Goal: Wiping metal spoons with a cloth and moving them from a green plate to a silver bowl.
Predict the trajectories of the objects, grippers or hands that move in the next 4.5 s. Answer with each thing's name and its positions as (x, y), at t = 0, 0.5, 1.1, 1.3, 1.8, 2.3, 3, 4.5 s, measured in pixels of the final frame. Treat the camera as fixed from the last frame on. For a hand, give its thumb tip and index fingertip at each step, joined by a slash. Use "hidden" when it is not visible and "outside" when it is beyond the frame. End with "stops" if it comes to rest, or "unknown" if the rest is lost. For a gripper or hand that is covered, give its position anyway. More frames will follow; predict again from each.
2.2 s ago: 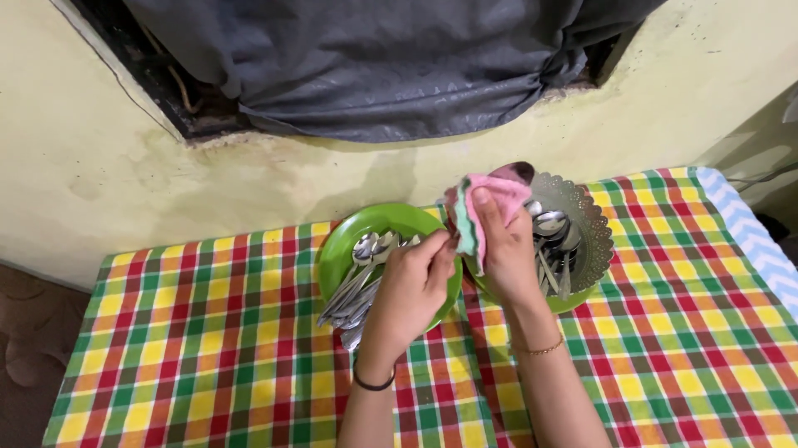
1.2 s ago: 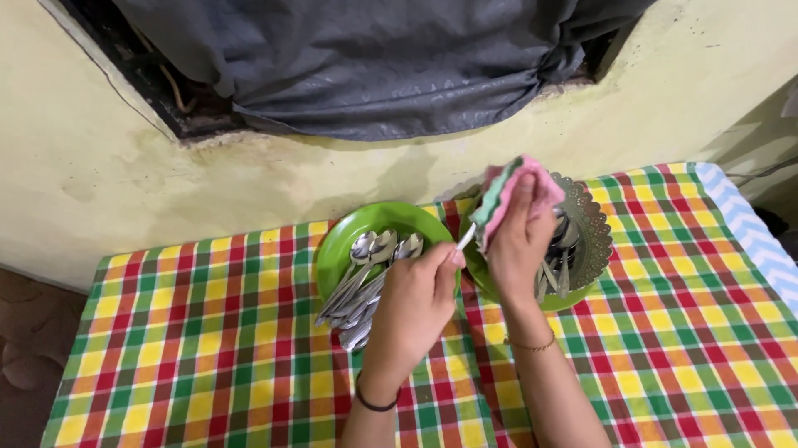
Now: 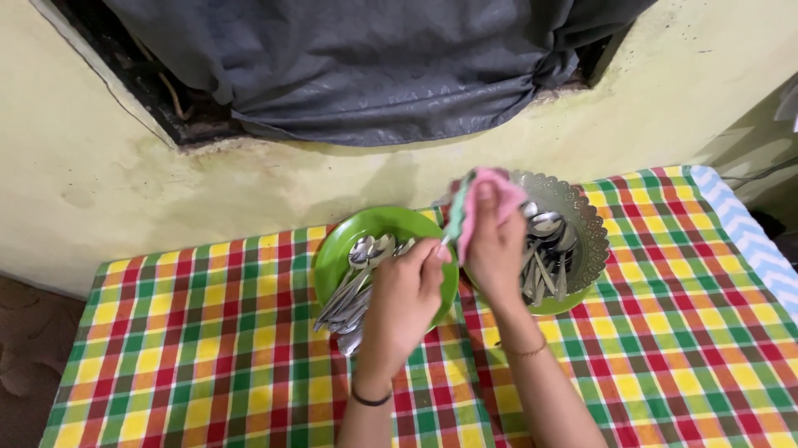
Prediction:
pink and green cloth: (481, 207) (478, 212) (563, 184) (591, 186) (690, 210) (705, 219) (545, 187) (515, 200)
metal spoon: (454, 234) (458, 229) (390, 290) (390, 295) (393, 296) (385, 303) hidden hidden
metal spoon: hidden hidden hidden hidden hidden hidden (442, 209) (462, 251)
left hand: (438, 256)/(451, 268) (441, 252)/(455, 268) (387, 311)/(385, 306) (381, 312)/(383, 306) (395, 304)/(393, 298) (507, 252)/(501, 240) (434, 229)/(437, 239) (442, 271)/(457, 282)
right hand: (483, 177)/(455, 194) (472, 191)/(455, 203) (559, 168)/(545, 174) (583, 171)/(570, 181) (691, 185)/(687, 230) (705, 197)/(690, 226) (554, 178)/(544, 163) (522, 195)/(505, 194)

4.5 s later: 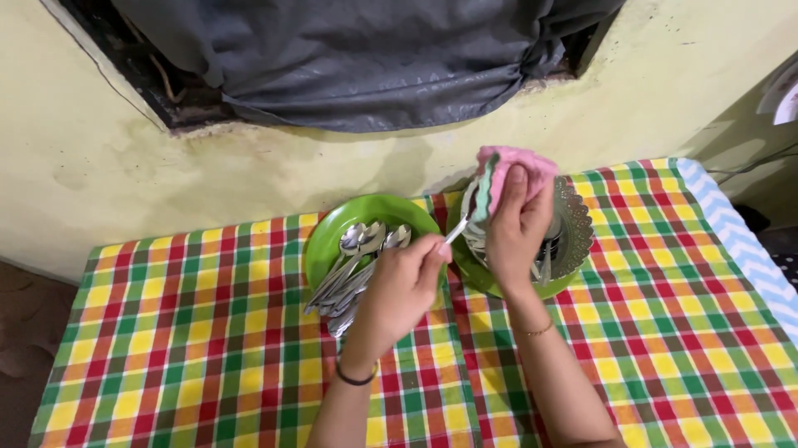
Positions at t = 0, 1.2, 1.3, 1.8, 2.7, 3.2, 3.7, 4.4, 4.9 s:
pink and green cloth: (509, 179) (500, 185) (472, 195) (506, 185) (490, 194) (505, 186) (484, 194) (467, 209) (510, 189)
metal spoon: (456, 230) (457, 232) (460, 214) (460, 231) (454, 230) (452, 231) (454, 228) (457, 215) (460, 236)
left hand: (437, 250)/(451, 261) (442, 254)/(452, 270) (442, 242)/(455, 258) (448, 257)/(448, 277) (441, 250)/(450, 266) (439, 258)/(440, 273) (448, 252)/(453, 261) (439, 244)/(451, 253) (450, 257)/(450, 280)
right hand: (516, 174)/(499, 174) (510, 174)/(488, 176) (477, 178)/(462, 190) (507, 170)/(494, 177) (485, 174)/(469, 181) (505, 172)/(499, 186) (491, 182)/(469, 195) (461, 195)/(447, 210) (520, 179)/(501, 194)

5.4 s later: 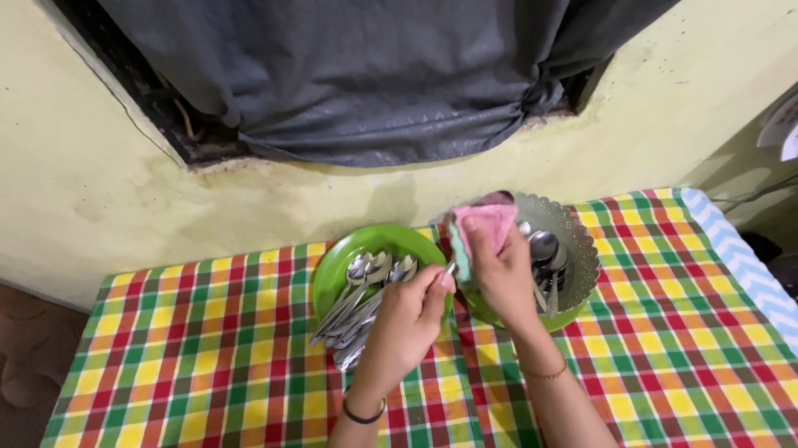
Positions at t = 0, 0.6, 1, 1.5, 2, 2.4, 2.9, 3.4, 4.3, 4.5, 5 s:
pink and green cloth: (479, 233) (510, 220) (484, 233) (506, 226) (475, 240) (482, 237) (510, 226) (487, 234) (489, 236) (511, 222) (465, 241)
left hand: (450, 282)/(457, 292) (448, 290)/(450, 305) (448, 287)/(454, 297) (448, 290)/(447, 311) (457, 285)/(462, 292) (444, 289)/(451, 300) (457, 288)/(458, 307) (454, 292)/(457, 306) (457, 293)/(461, 302) (449, 294)/(447, 320) (451, 291)/(461, 295)
right hand: (466, 224)/(459, 246) (512, 211)/(495, 221) (482, 221)/(465, 225) (503, 215)/(487, 226) (469, 230)/(451, 232) (474, 224)/(457, 239) (511, 217)/(488, 221) (489, 222)/(465, 223) (492, 221)/(463, 219) (519, 214)/(497, 224) (456, 237)/(437, 243)

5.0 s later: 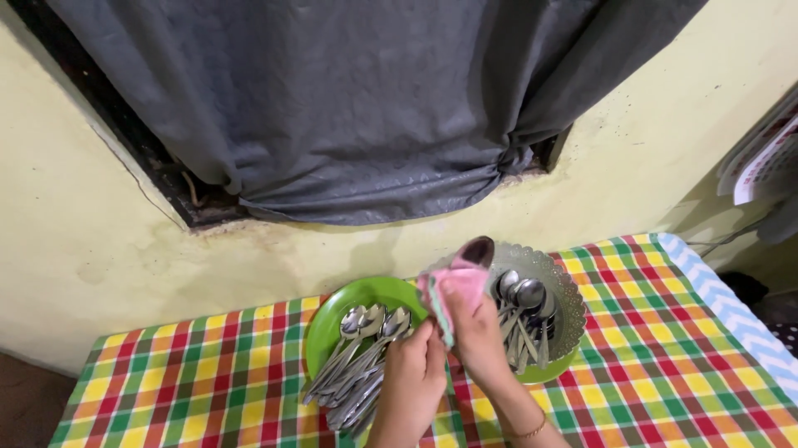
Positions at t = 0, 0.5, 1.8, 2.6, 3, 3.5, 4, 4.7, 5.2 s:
pink and green cloth: (453, 289) (462, 287) (458, 281) (473, 277) (485, 270) (467, 278) (474, 278) (485, 270) (462, 285)
left hand: (442, 338)/(453, 342) (446, 338)/(452, 355) (446, 329)/(458, 340) (427, 335)/(426, 360) (434, 334)/(431, 362) (439, 326)/(442, 349) (431, 335)/(430, 361) (438, 336)/(437, 360) (442, 325)/(445, 353)
right hand: (444, 285)/(427, 291) (458, 281)/(437, 291) (456, 277)/(437, 288) (462, 262)/(446, 275) (488, 260)/(475, 270) (466, 267)/(448, 280) (469, 262)/(444, 273) (487, 264)/(463, 273) (458, 269)/(439, 286)

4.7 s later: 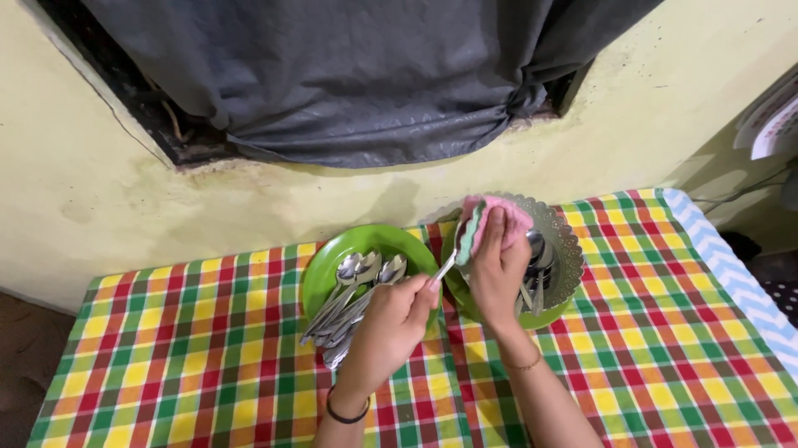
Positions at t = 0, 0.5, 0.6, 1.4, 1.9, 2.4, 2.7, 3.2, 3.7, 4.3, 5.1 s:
pink and green cloth: (491, 223) (466, 237) (496, 226) (497, 223) (466, 237) (491, 227) (487, 230) (473, 230) (455, 248) (455, 250) (412, 301)
metal spoon: (445, 268) (453, 253) (448, 270) (449, 268) (454, 252) (437, 269) (446, 267) (442, 266) (467, 226) (469, 228) (400, 247)
left hand: (439, 289)/(436, 313) (443, 279)/(445, 307) (438, 291)/(432, 318) (442, 293)/(441, 314) (444, 279)/(446, 305) (426, 290)/(416, 318) (439, 292)/(437, 313) (437, 287)/(436, 308) (429, 282)/(432, 308) (428, 279)/(434, 306) (401, 258)/(412, 257)
right hand: (494, 215)/(468, 225) (463, 220)/(441, 238) (496, 212)/(477, 227) (502, 215)/(474, 220) (465, 224)/(439, 231) (481, 213)/(488, 245) (482, 214)/(458, 211) (473, 218)/(444, 211) (449, 225)/(436, 252) (448, 227)/(436, 246) (392, 304)/(401, 321)

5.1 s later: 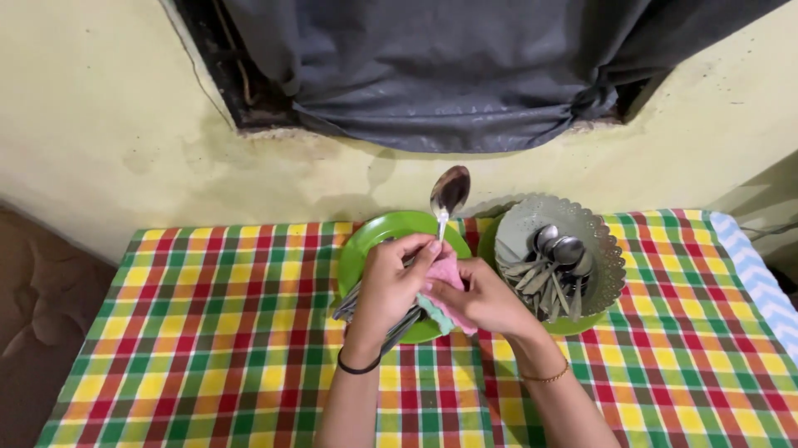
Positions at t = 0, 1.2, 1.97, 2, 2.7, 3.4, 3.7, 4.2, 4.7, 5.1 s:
pink and green cloth: (444, 289) (476, 220) (512, 223) (506, 226) (520, 221) (688, 234) (721, 245) (715, 244) (714, 240) (657, 227)
metal spoon: (441, 234) (463, 248) (487, 252) (486, 253) (472, 262) (399, 285) (406, 283) stops
metal spoon: hidden hidden hidden hidden hidden hidden hidden hidden (546, 270) (518, 246)
left hand: (443, 245)/(452, 246) (449, 256)/(455, 270) (466, 275)/(466, 284) (468, 275)/(470, 280) (454, 279)/(457, 283) (385, 285)/(384, 281) (402, 266)/(413, 250) (528, 276)/(524, 279) (530, 275)/(528, 270) (512, 256)/(513, 261)
right hand: (424, 289)/(431, 307) (506, 212)/(469, 200) (500, 222)/(492, 214) (497, 223)/(490, 205) (510, 213)/(504, 216) (693, 212)/(675, 236) (732, 222)/(705, 233) (718, 222)/(702, 231) (724, 228)/(705, 234) (668, 227)/(643, 217)

